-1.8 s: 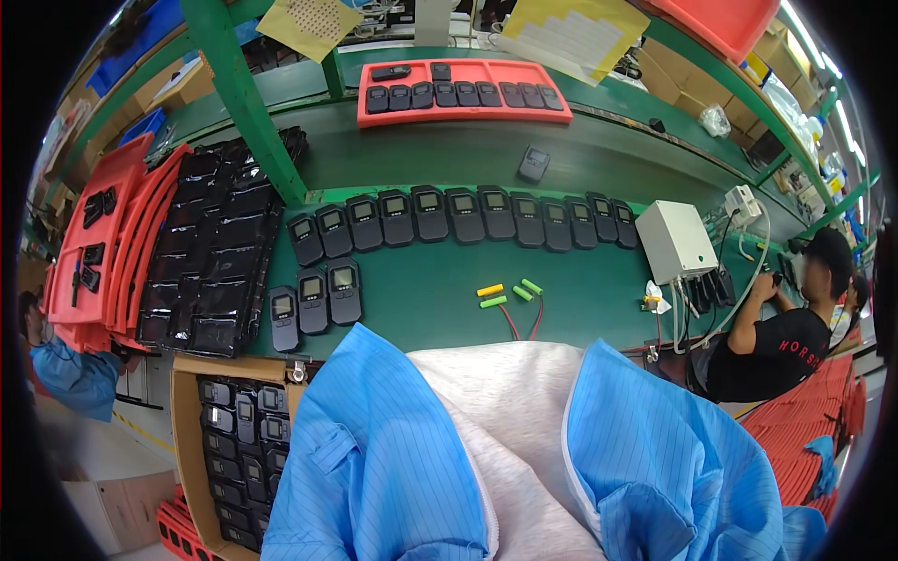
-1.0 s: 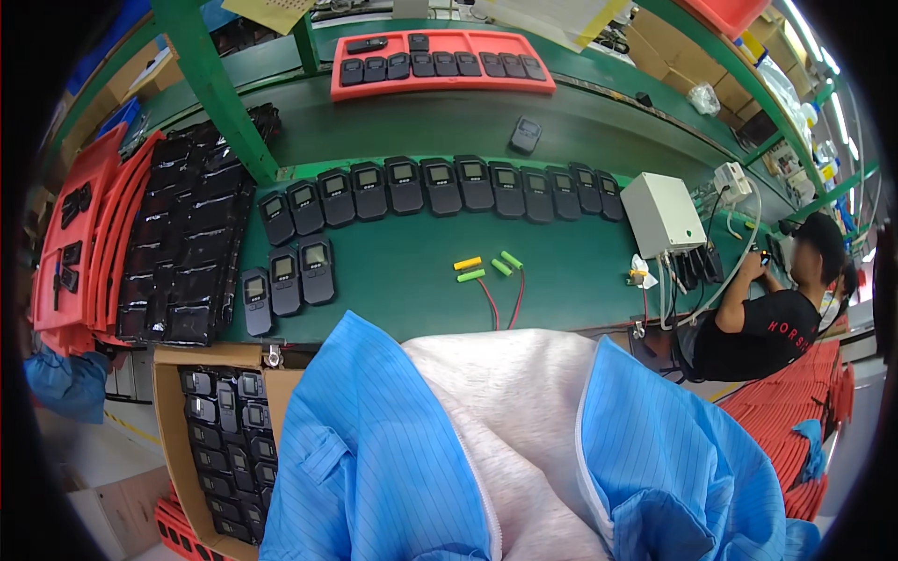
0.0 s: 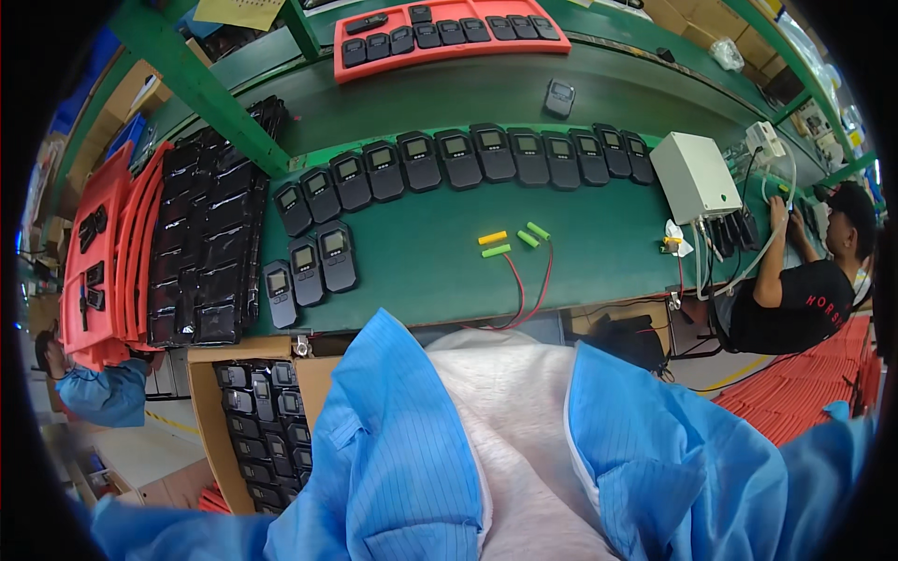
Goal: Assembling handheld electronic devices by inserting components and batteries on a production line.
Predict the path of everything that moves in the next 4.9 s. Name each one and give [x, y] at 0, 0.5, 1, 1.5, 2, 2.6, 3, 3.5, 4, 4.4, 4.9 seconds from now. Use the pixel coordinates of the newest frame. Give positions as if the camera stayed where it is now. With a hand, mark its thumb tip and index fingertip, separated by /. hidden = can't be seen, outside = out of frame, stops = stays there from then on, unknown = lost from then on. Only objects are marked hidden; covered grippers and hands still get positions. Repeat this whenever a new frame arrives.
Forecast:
black handheld device with screen: [337, 258] [337, 258] [347, 246] [444, 156] [427, 160] [437, 166] [439, 166] [447, 170] [446, 171] [445, 169] [435, 165]
yellow and green battery adapter with red lead: [494, 244] [494, 244] [494, 244] [473, 234] [461, 245] [476, 179] [461, 178] [461, 194] [466, 195] [465, 182] hidden
right hand: [653, 126]/[641, 104] [518, 243]/[519, 221] [481, 265]/[489, 237] [474, 236]/[474, 220] [475, 256]/[473, 235] [474, 186]/[465, 184] [478, 184]/[458, 171] [472, 195]/[457, 187] [474, 195]/[461, 192] [478, 187]/[471, 183] [460, 199]/[455, 186]

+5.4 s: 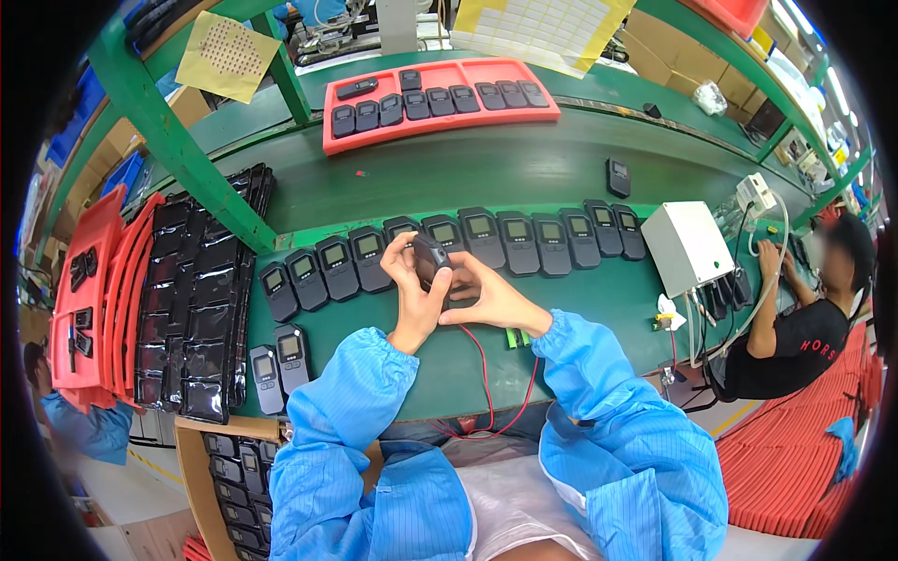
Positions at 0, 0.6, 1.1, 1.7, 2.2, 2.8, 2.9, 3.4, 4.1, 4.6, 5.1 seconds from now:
black handheld device with screen: [431, 266] [445, 276] [438, 279] [448, 270] [446, 276] [448, 278] [446, 277] [448, 268] [475, 288] [466, 308] [471, 325]
green battery adapter with red lead: [518, 337] [518, 337] [518, 337] [518, 337] [518, 337] [518, 337] [518, 337] [518, 337] [518, 337] [518, 337] [498, 283]
left hand: [444, 270]/[404, 236] [451, 275]/[416, 243] [424, 261]/[404, 237] [435, 259]/[418, 228] [444, 265]/[420, 230] [445, 273]/[423, 238] [445, 272]/[424, 237] [444, 256]/[425, 224] [474, 273]/[465, 241] [460, 287]/[454, 259] [444, 317]/[447, 297]
right hand: [443, 318]/[442, 267] [444, 313]/[440, 265] [444, 315]/[447, 306] [451, 284]/[467, 303] [451, 287]/[466, 310] [453, 297]/[469, 318] [451, 295]/[465, 316] [453, 284]/[451, 294] [524, 270]/[516, 264] [526, 345]/[533, 323] [505, 279]/[504, 270]

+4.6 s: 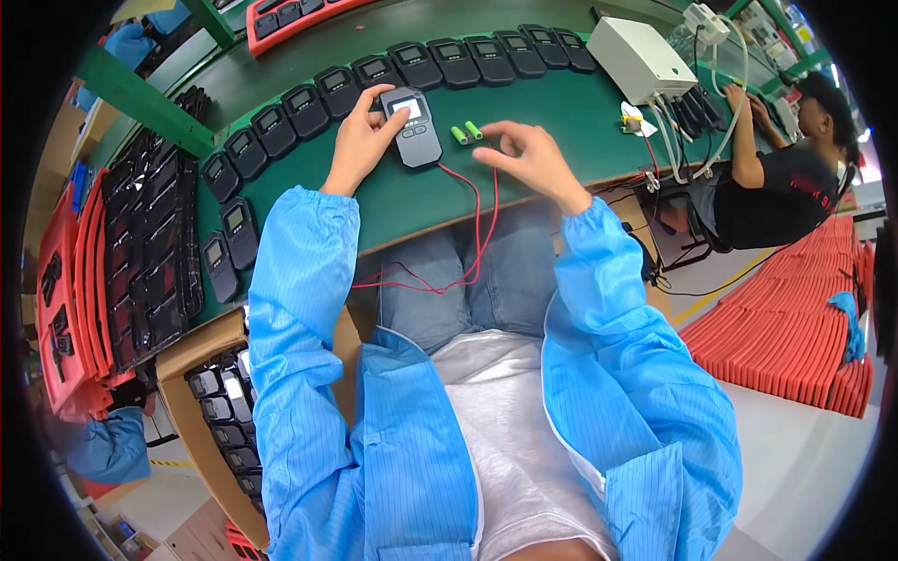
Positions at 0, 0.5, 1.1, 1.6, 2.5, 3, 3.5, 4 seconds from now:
black handheld device with screen: [240, 233] [240, 233] [255, 221] [324, 141] [358, 82] [356, 82] [368, 83] [345, 85]
green battery adapter with red lead: [466, 132] [439, 94] [505, 63] [490, 72] [399, 77] [399, 83] [386, 74] [380, 95]
left hand: [403, 113]/[392, 92] [389, 142]/[390, 122] [272, 221]/[245, 202] [331, 136]/[314, 108] [382, 79]/[373, 68] [395, 87]/[373, 71] [392, 92]/[368, 69] [357, 88]/[340, 71]
right hand: [485, 154]/[490, 135] [450, 98]/[448, 95] [524, 67]/[507, 67] [502, 75]/[492, 78] [416, 67]/[415, 66] [399, 93]/[405, 99] [393, 93]/[401, 89] [389, 116]/[393, 100]

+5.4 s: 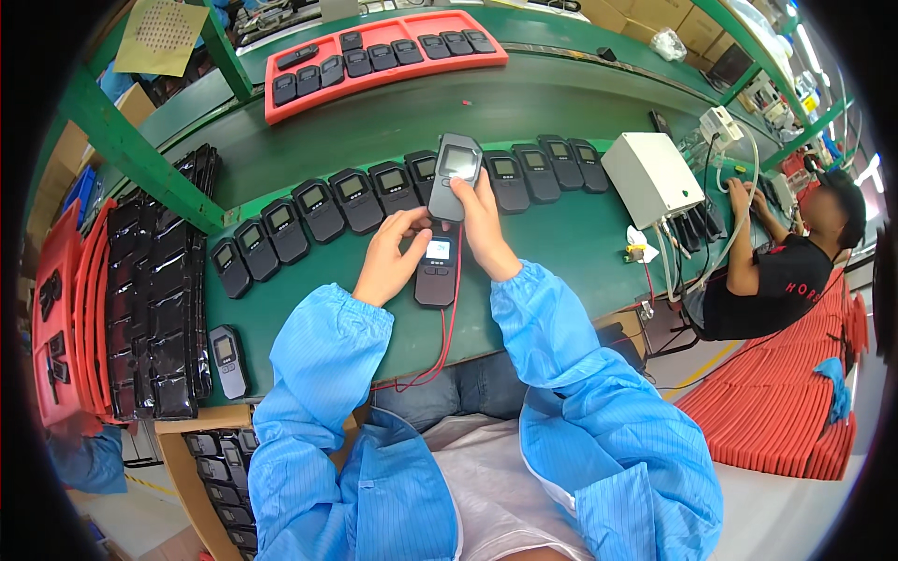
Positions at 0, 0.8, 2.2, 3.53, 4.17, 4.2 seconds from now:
black handheld device with screen: [455, 178] [483, 194] [520, 241] [526, 236] [510, 235] [510, 235]
left hand: [427, 234]/[429, 216] [434, 246]/[439, 232] [430, 244]/[433, 236] [443, 249]/[444, 236] stops
right hand: [456, 181]/[450, 170] [485, 197]/[487, 174] [506, 249]/[516, 227] [505, 249]/[517, 220] [510, 234]/[509, 215] [511, 233]/[510, 214]

